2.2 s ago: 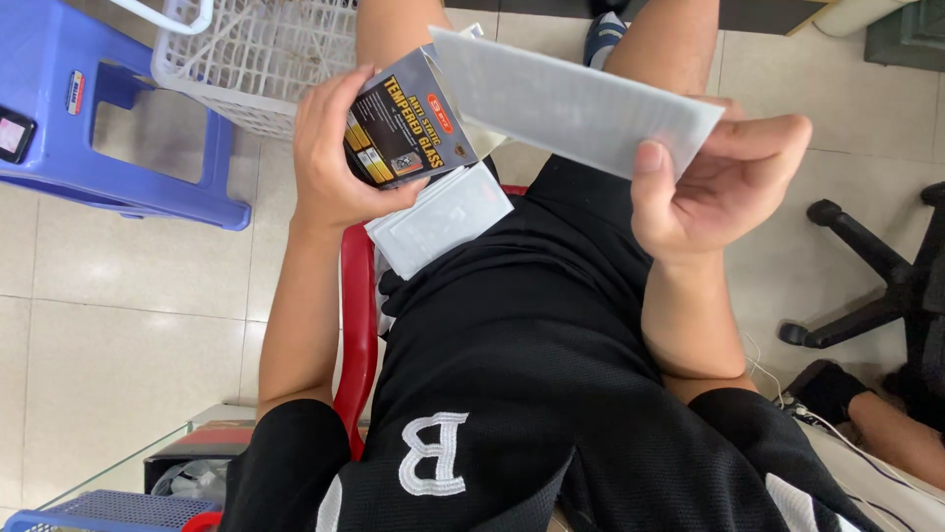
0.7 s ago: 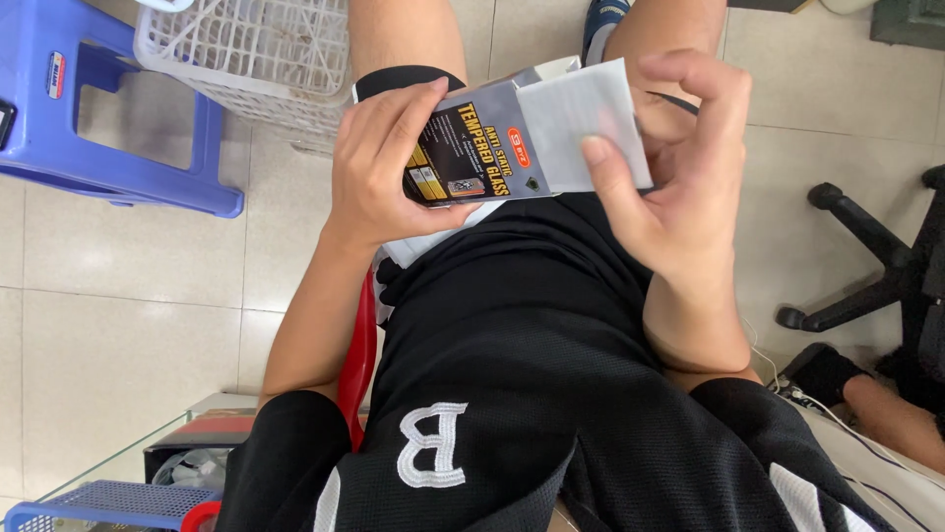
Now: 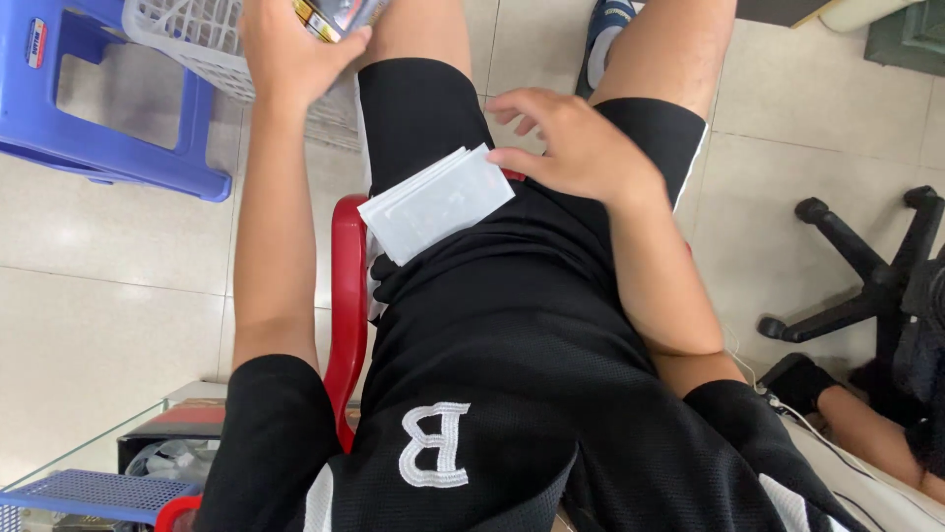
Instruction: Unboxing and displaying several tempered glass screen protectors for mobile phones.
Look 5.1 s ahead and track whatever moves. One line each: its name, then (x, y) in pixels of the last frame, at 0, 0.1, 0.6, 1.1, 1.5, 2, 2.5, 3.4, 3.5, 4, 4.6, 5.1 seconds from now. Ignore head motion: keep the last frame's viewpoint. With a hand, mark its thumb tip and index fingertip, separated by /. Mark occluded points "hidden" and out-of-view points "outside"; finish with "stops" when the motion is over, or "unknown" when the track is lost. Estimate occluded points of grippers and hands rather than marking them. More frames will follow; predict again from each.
tempered glass retail box: (337, 12) (317, 20) outside (310, 2) stops
white protective sleeve: (442, 204) (439, 205) (478, 164) (556, 209) (532, 216) (522, 225) (530, 215) (579, 181) (566, 190) (539, 139) (534, 140) (457, 62)
glass protector with pale blue backing: hidden hidden hidden hidden hidden hidden hidden (659, 192) (655, 204) (640, 141) (595, 152) (523, 108)
left hand: (359, 32)/outside (340, 12)/outside (341, 6)/outside (564, 244)/(613, 173) (535, 252)/(561, 193) (528, 261)/(540, 208) (527, 251)/(546, 210) (579, 183)/(609, 169) (574, 197)/(605, 175) (567, 170)/(580, 139) (532, 121)/(618, 138) (450, 85)/(566, 103)
right hand: (497, 166)/(502, 116) (476, 186)/(497, 149) (504, 127)/(506, 121) (610, 183)/(656, 159) (590, 196)/(609, 184) (585, 221)/(576, 214) (588, 193)/(587, 184) (734, 106)/(712, 118) (727, 115)/(714, 113) (695, 74)/(736, 49) (635, 85)/(661, 63) (542, 251)/(522, 131)

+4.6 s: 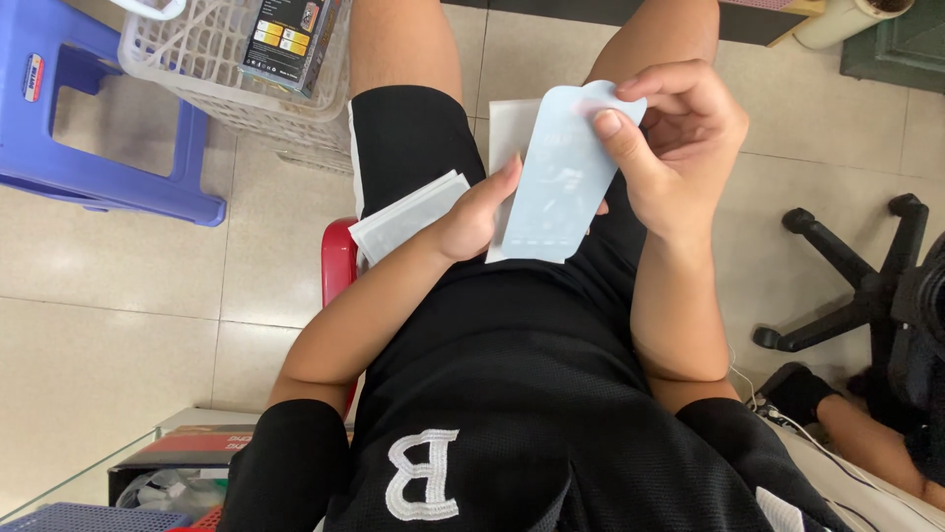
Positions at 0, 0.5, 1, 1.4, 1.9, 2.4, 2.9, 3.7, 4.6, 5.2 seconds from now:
white protective sleeve: (508, 163) (432, 90) (397, 97) (416, 110) (434, 133) (518, 198) (531, 188) (516, 157) (530, 166) (516, 144)
glass protector with pale blue backing: (569, 171) (493, 133) (471, 136) (482, 157) (506, 177) (589, 231) (746, 145) (706, 131) (579, 151) hidden
left hand: (506, 144)/(592, 155) (423, 112)/(537, 125) (390, 114)/(512, 95) (409, 126)/(514, 118) (444, 159)/(542, 193) (527, 194)/(543, 176) (534, 187)/(531, 164) (534, 162)/(529, 132) (533, 172)/(530, 153) (468, 92)/(465, 62)
right hand: (603, 107)/(626, 85) (518, 273)/(493, 157) (499, 348)/(428, 252) (564, 295)/(447, 174) (598, 85)/(533, 20) (606, 180)/(613, 155) (915, 141)/(859, 135) (847, 131)/(917, 91) (639, 133)/(686, 117) (554, 131)/(562, 93)

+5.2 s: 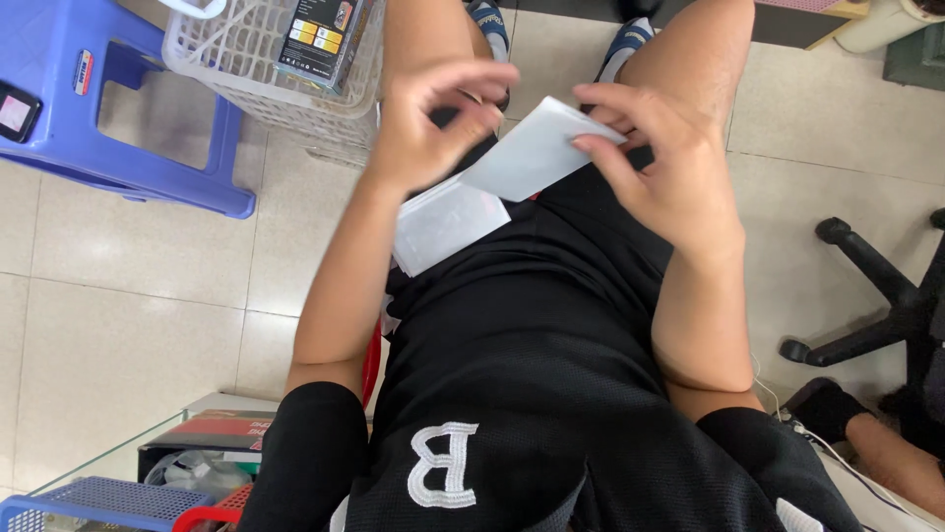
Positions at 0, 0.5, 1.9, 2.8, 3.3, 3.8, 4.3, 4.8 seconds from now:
tempered glass retail box: (322, 33) (328, 15) (507, 202) (314, 41) (335, 47) (315, 57) stops
white protective sleeve: (537, 151) (567, 131) (649, 188) hidden hidden hidden hidden hidden
white protective sleeve: (450, 225) (450, 225) hidden (454, 228) (478, 198) (512, 241) (542, 248) (556, 292)
left hand: (492, 99)/(491, 70) (352, 69)/outside (467, 251)/(443, 162) (352, 90)/(269, 35) (361, 76)/(295, 33) (492, 251)/(578, 231) (533, 255)/(589, 250) (559, 303)/(593, 282)
right hand: (575, 139)/(584, 103) (629, 120)/(649, 105) (702, 192)/(735, 132) (499, 225)/(506, 210) (532, 177)/(523, 173) (556, 204)/(585, 185) (596, 211)/(615, 198) (605, 277)/(623, 252)

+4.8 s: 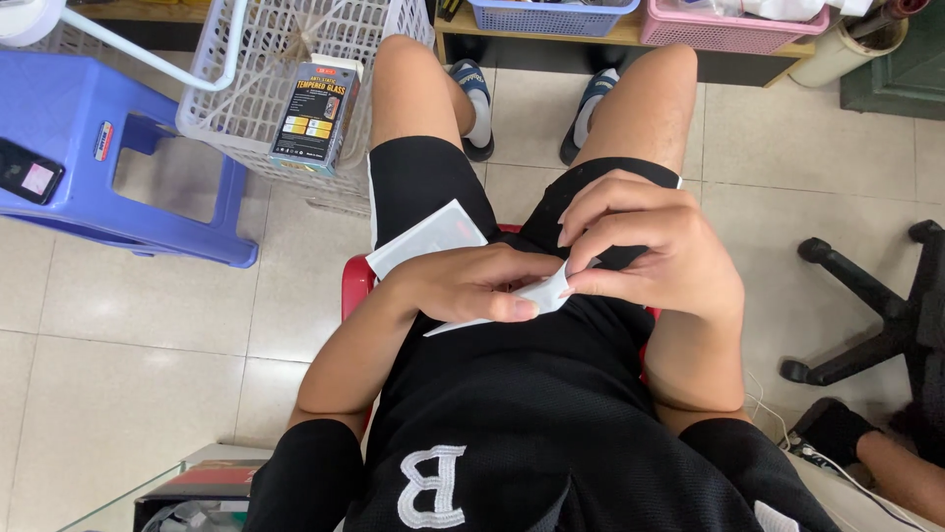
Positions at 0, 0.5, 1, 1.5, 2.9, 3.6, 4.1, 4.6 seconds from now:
white protective sleeve: (524, 300) (511, 280) (518, 202) (487, 194) (431, 172) (490, 182) (509, 199) (546, 237)
glass protector with gorilla print: hidden (586, 249) (592, 241) (540, 202) (504, 171) (539, 187) (554, 202) (590, 244)
left hand: (529, 312)/(565, 295) (506, 306)/(561, 270) (511, 203)/(565, 176) (486, 208)/(575, 217) (426, 189)/(507, 187) (483, 190)/(569, 218) (488, 205)/(564, 217) (546, 255)/(574, 229)
right hand: (567, 284)/(579, 260) (617, 260)/(630, 232) (669, 192)/(673, 180) (659, 264)/(645, 131) (540, 354)/(475, 272) (629, 237)/(534, 117) (580, 164)/(586, 111) (638, 220)/(654, 195)

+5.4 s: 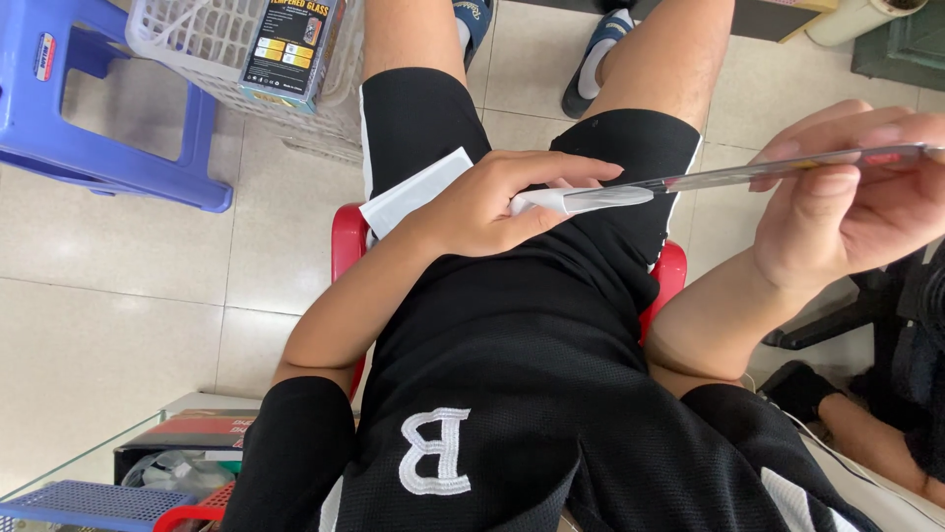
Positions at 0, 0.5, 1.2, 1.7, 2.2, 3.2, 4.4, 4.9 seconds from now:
tempered glass retail box: (292, 41) (292, 41) (292, 41) (292, 41) (319, 40) (452, 151) (367, 58) (335, 51)
white protective sleeve: (569, 201) (570, 203) (539, 151) (523, 146) (555, 141) (575, 183) hidden hidden
glass protector with gorilla print: (746, 173) (705, 143) (600, 122) hidden hidden hidden hidden hidden
white protective sleeve: (418, 192) (418, 192) (418, 192) (418, 192) (418, 192) (418, 192) (418, 192) (432, 208)
left hand: (559, 210)/(609, 173) (573, 201)/(585, 198) (541, 137)/(543, 118) (530, 118)/(536, 100) (353, 47)/(304, 17) (470, 191)/(439, 146) (377, 102)/(335, 33) unknown
right hand: (835, 169)/(873, 130) (750, 132)/(832, 100) (700, 93)/(725, 87) (556, 149)/(553, 95) (598, 129)/(608, 111) (639, 206)/(698, 213) (519, 152)/(524, 99) (469, 195)/(475, 165)

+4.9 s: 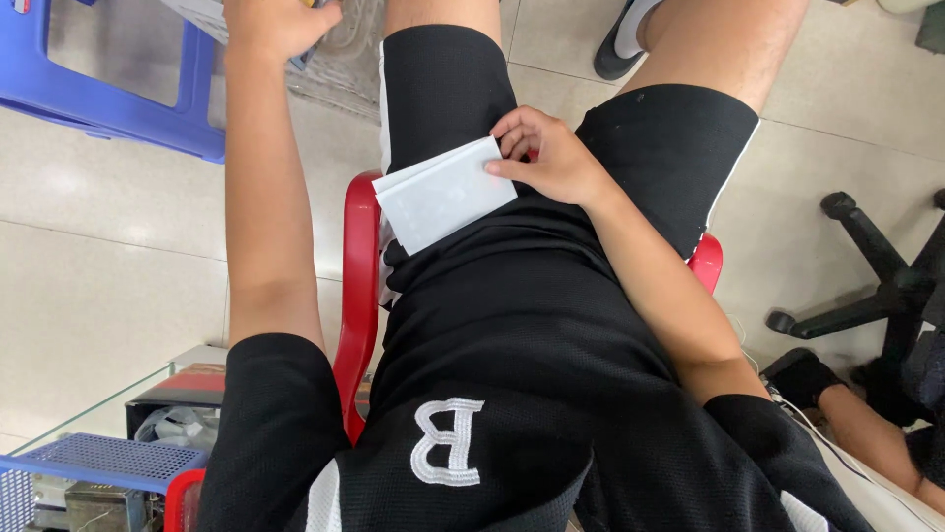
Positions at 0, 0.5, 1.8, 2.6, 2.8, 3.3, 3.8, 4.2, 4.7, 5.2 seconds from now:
tempered glass retail box: (342, 5) outside stops
white protective sleeve: (449, 194) (472, 167) (619, 366) (649, 273) (702, 270) (714, 302) (452, 76) (417, 155) (564, 167) (671, 181)
glass protector with gorilla print: hidden hidden hidden (846, 118) (688, 212) (637, 184) (537, 52) (550, 89) (584, 136) (599, 140)
right hand: (486, 173)/(493, 141) (504, 146)/(500, 131) (617, 246)/(630, 228) outside (821, 156)/(844, 122) (704, 127)/(748, 61) (553, 244)/(530, 152) (513, 291)/(477, 220) (614, 269)/(540, 134) (772, 21)/outside

